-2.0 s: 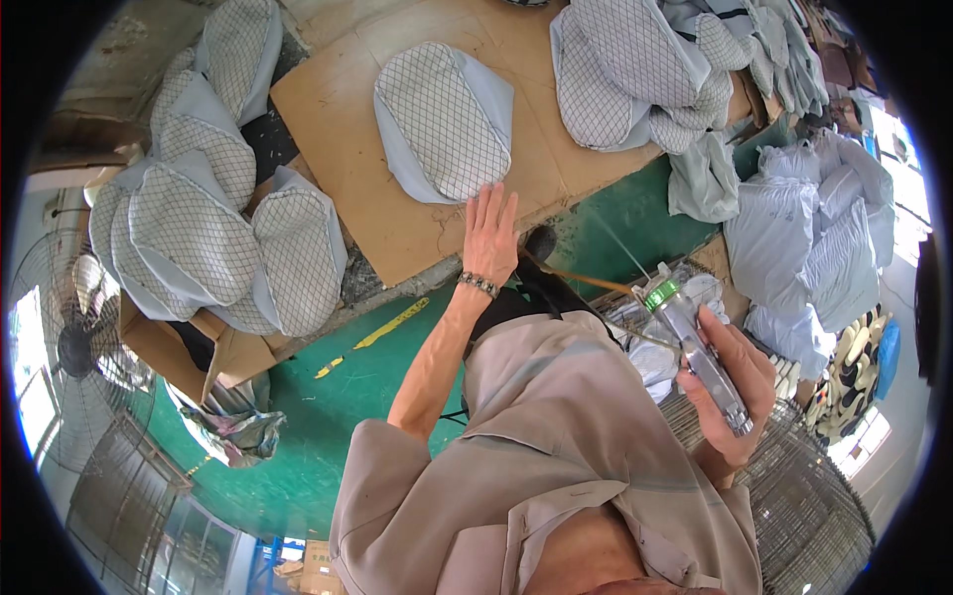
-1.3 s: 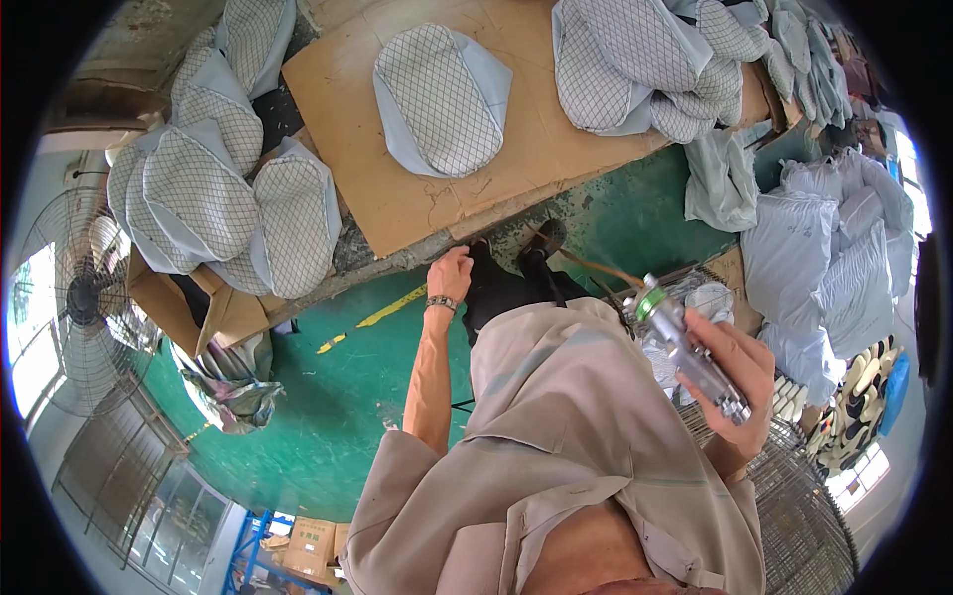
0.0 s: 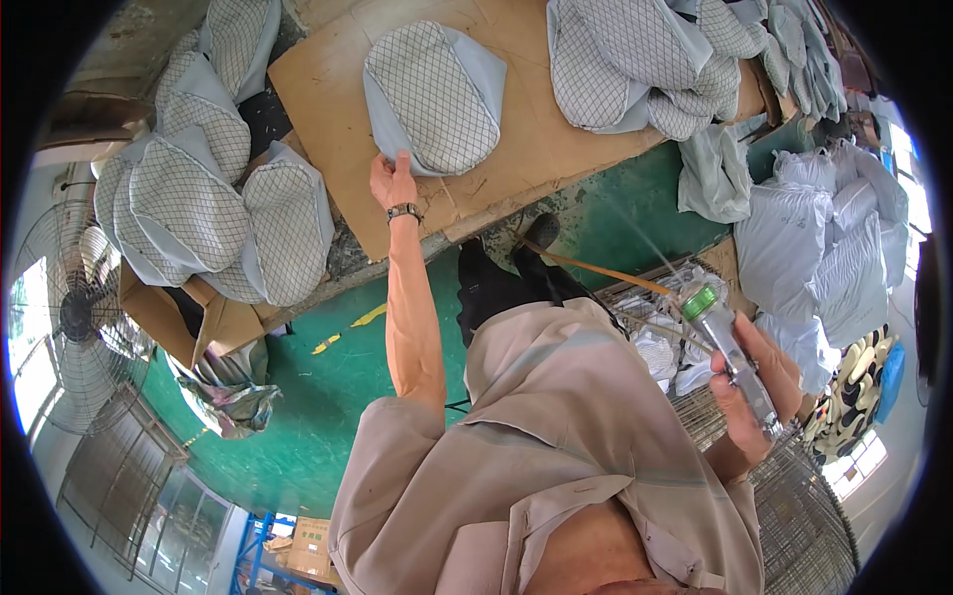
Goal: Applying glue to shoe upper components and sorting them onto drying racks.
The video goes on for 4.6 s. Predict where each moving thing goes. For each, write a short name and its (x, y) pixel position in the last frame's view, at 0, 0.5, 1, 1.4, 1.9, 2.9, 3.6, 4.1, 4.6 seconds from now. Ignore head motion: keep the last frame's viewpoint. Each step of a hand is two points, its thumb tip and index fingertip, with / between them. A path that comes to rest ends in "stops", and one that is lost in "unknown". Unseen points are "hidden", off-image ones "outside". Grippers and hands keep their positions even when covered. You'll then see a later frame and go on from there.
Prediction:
metal spray gun with green collar: (727, 351) (690, 339) (678, 327) (670, 330) (658, 355) (684, 371) (628, 276) (456, 116) (291, 67)
grey quilted cover: (433, 98) (468, 131) (466, 133) (471, 139) (481, 139) (477, 137) (145, 64) (196, 57) (196, 57)
left hand: (404, 152)/(393, 157) (455, 173)/(422, 171) (394, 110)/(382, 101) (398, 129)/(392, 114) (424, 156)/(407, 139) (422, 160)/(410, 143) (178, 165)/(165, 170) (515, 269)/(553, 206) (311, 97)/(283, 95)
right hand: (713, 381)/(738, 311) (674, 372)/(692, 297) (657, 366)/(675, 285) (641, 366)/(659, 280) (630, 383)/(637, 303) (640, 410)/(682, 324) (627, 327)/(643, 259) (418, 185)/(423, 89) (615, 259)/(635, 231)

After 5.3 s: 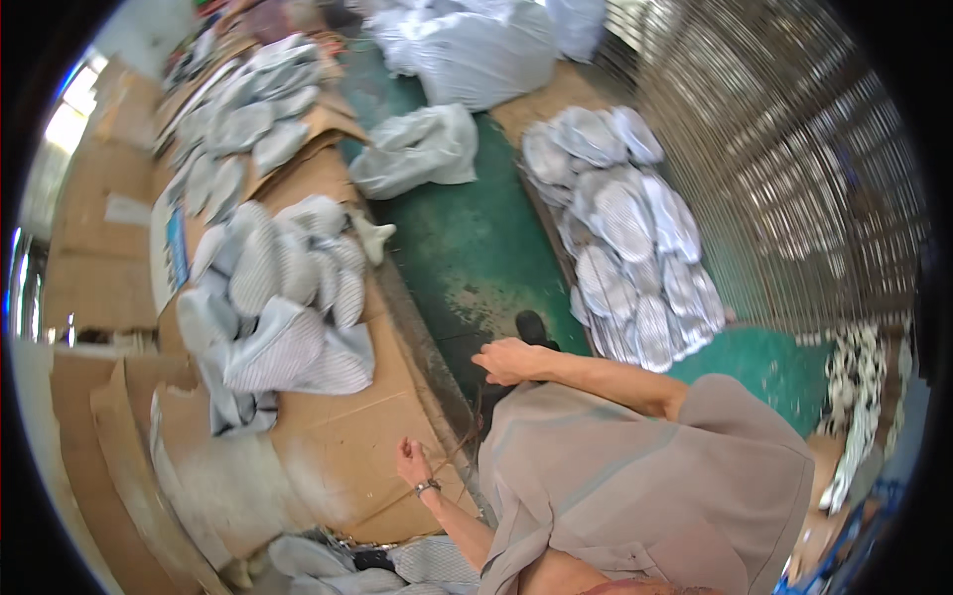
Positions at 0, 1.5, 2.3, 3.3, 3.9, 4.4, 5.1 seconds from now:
grey quilted cover with black strap: hidden (200, 262) (193, 230) (496, 232) (619, 293) (662, 314) (721, 303)
grey quilted cover with black lining: hidden (205, 323) (205, 323) (162, 340) (114, 272) (454, 190) (570, 186)
grey quilted cover: (276, 345) (276, 345) (276, 345) (250, 369) (194, 337) (509, 272) (600, 243)
left hand: (415, 440)/(405, 436) (340, 381)/(336, 377) (217, 341)/(207, 339) (174, 397)/(165, 398) (69, 369)/(59, 376) (392, 170)/(383, 168) (551, 153)/(539, 151)
right hand: (493, 380)/(485, 362) (276, 290)/(257, 243) (207, 188)/(197, 192) (519, 174)/(498, 164) (661, 254)/(649, 234) (713, 291)/(708, 278) (717, 272)/(726, 274)

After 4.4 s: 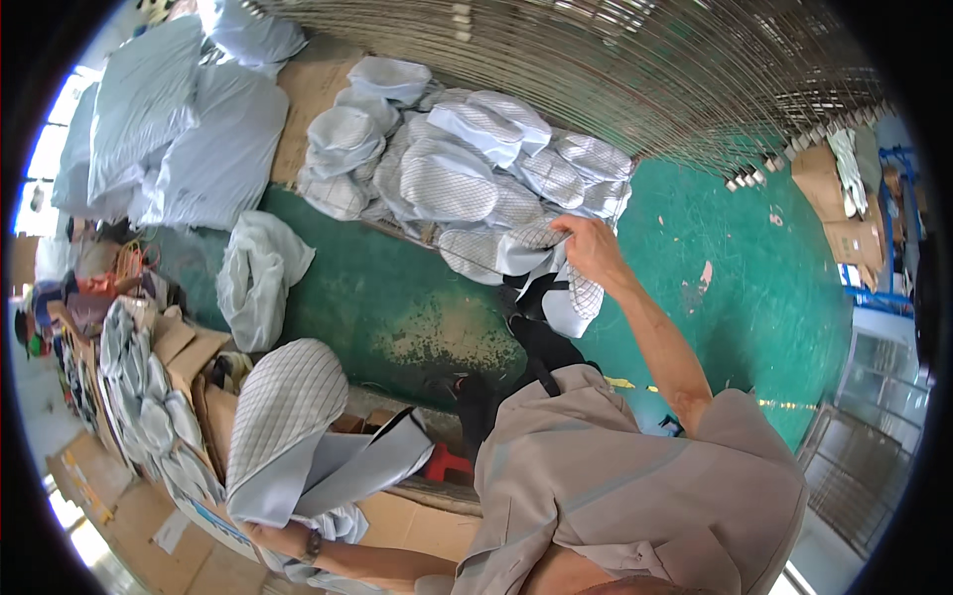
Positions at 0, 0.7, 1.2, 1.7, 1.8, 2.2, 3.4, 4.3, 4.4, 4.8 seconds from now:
grey quilted cover with black strap: (548, 272) (608, 164) (573, 194) stops
grey quilted cover with black lining: (283, 424) (334, 329) (373, 251) (370, 230) (376, 233) (372, 270) (449, 226) (578, 236) (581, 238) (596, 261)
grey quilted cover: (369, 458) (393, 386) (440, 355) (460, 321) (468, 324) (460, 321) (549, 256) (517, 254) stops
left hand: (250, 505)/(245, 496) (275, 407)/(271, 397) (316, 323)/(313, 310) (343, 296)/(349, 289) (363, 294)/(369, 287) (374, 293)/(380, 281) (437, 261)/(423, 263) (460, 360)/(443, 344) (438, 380)/(419, 369) (434, 402)/(419, 393)
right hand: (574, 237)/(557, 226) (572, 166)/(584, 153) (470, 335)/(451, 326) (555, 313)/(533, 282) (555, 325)/(543, 289) (544, 344)/(533, 322) (620, 253)/(617, 256) (604, 231)/(597, 229) (609, 230)/(599, 227) (628, 250)/(623, 245)

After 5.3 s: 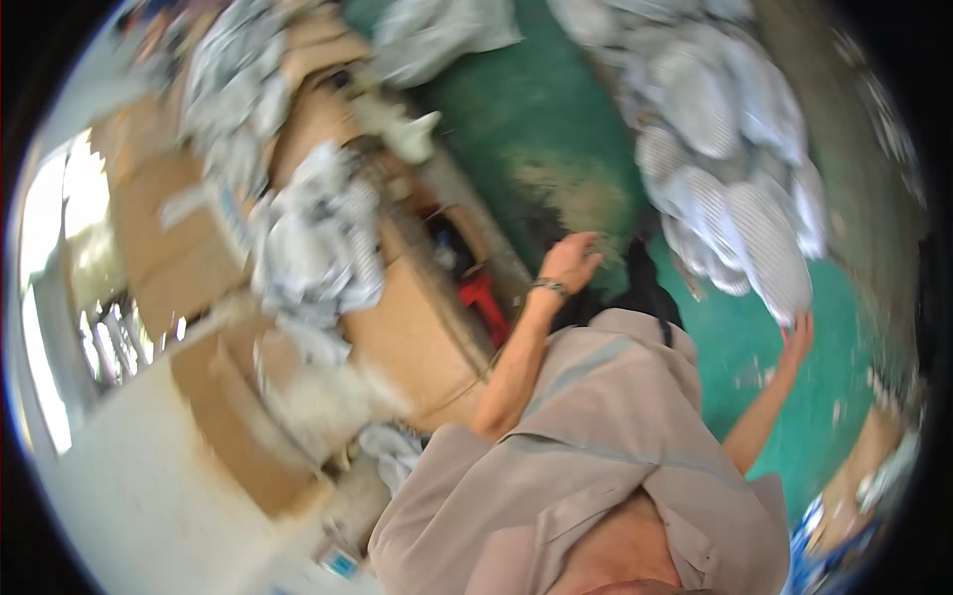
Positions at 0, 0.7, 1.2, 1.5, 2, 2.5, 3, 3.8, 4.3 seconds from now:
grey quilted cover: hidden (302, 245) (508, 190) (808, 213) (881, 245) (881, 245) hidden hidden hidden
wire drying rack: hidden hidden hidden hidden hidden hidden hidden (695, 111) (692, 79)
left hand: (609, 253)/(605, 232) (319, 254)/(319, 260) (501, 229)/(499, 199) (596, 231)/(600, 205) (617, 223)/(608, 199) (584, 210)/(576, 189) (551, 224)/(545, 205) (439, 252)/(439, 245) (526, 361)/(521, 360)
right hand: (807, 330)/(810, 328) (572, 241)/(578, 226) (554, 185)/(560, 166) (805, 239)/(803, 228) (827, 205)/(841, 204) (884, 223)/(903, 218) (680, 258)/(688, 245) (664, 148)/(679, 131) (645, 149)/(668, 125)

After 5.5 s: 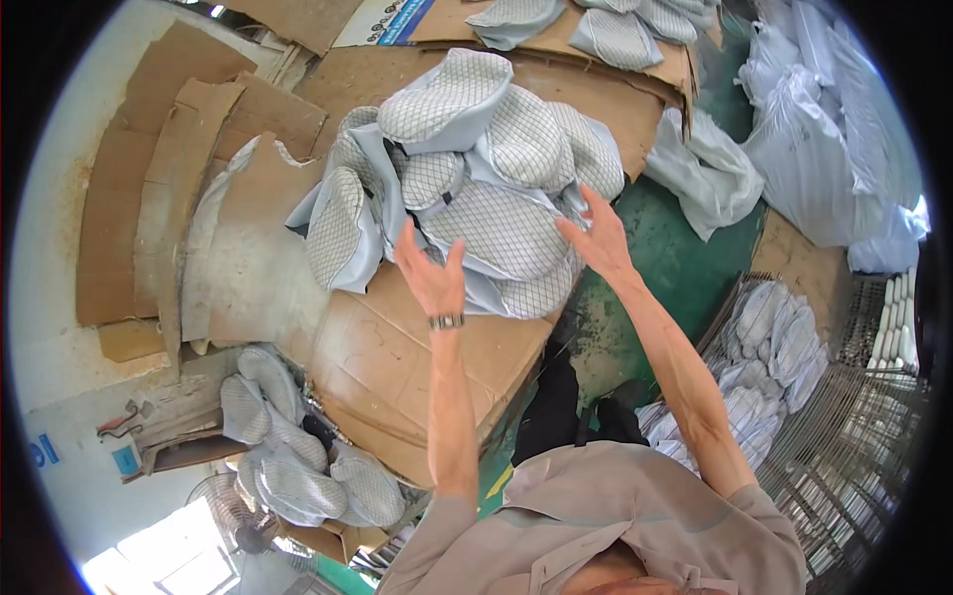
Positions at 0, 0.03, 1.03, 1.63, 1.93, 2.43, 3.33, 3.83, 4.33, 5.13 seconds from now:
grey quilted cover: (445, 101) (445, 101) (371, 57) (283, 84) (256, 119) (449, 105) (834, 403) (792, 449) (763, 514) (778, 535)
grey quilted cover with black strap: hidden hidden (328, 155) (253, 199) (214, 256) (261, 357) (830, 470) (777, 488) (753, 522) (754, 536)
grey quilted cover with black lining: (499, 231) (499, 231) (523, 181) (531, 145) (587, 194) (809, 437) (731, 577) (692, 557) (693, 546) (693, 546)
grey quilted cover: (524, 137) (524, 137) (524, 137) (436, 95) (425, 161) (741, 387) (758, 555) (738, 535) (721, 519) (721, 519)
left hand: (461, 250)/(413, 229) (465, 230)/(408, 201) (280, 94)/(286, 60) (177, 142)/(174, 112) (121, 209)/(114, 175) unknown
right hand: (561, 228)/(582, 194) (558, 213)/(582, 173) (552, 265)/(539, 232) (579, 170)/(565, 139) (735, 149)/(710, 81) (880, 454)/(896, 429) outside (713, 580)/(717, 588) (727, 516)/(755, 518) (757, 543)/(768, 536)

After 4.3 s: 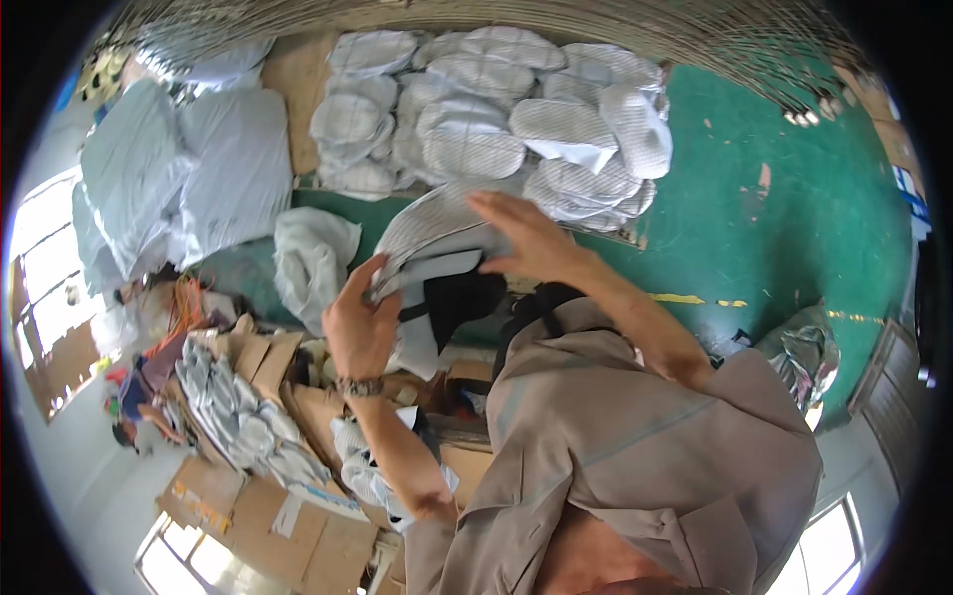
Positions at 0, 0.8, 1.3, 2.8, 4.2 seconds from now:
grey quilted cover: (439, 231) (465, 112) (576, 48) hidden (580, 86)
grey quilted cover with black strap: (432, 317) (483, 204) (492, 200) hidden hidden
grey quilted cover with black lining: (401, 449) (401, 449) (401, 449) (390, 458) (480, 187)
left hand: (391, 295)/(378, 258) (453, 220)/(393, 159) (475, 209)/(443, 172) (401, 459)/(388, 482) (477, 337)/(441, 322)
right hand: (491, 265)/(471, 197) (540, 73)/(513, 67) (615, 59)/(602, 39) (544, 263)/(543, 253) (492, 185)/(496, 182)

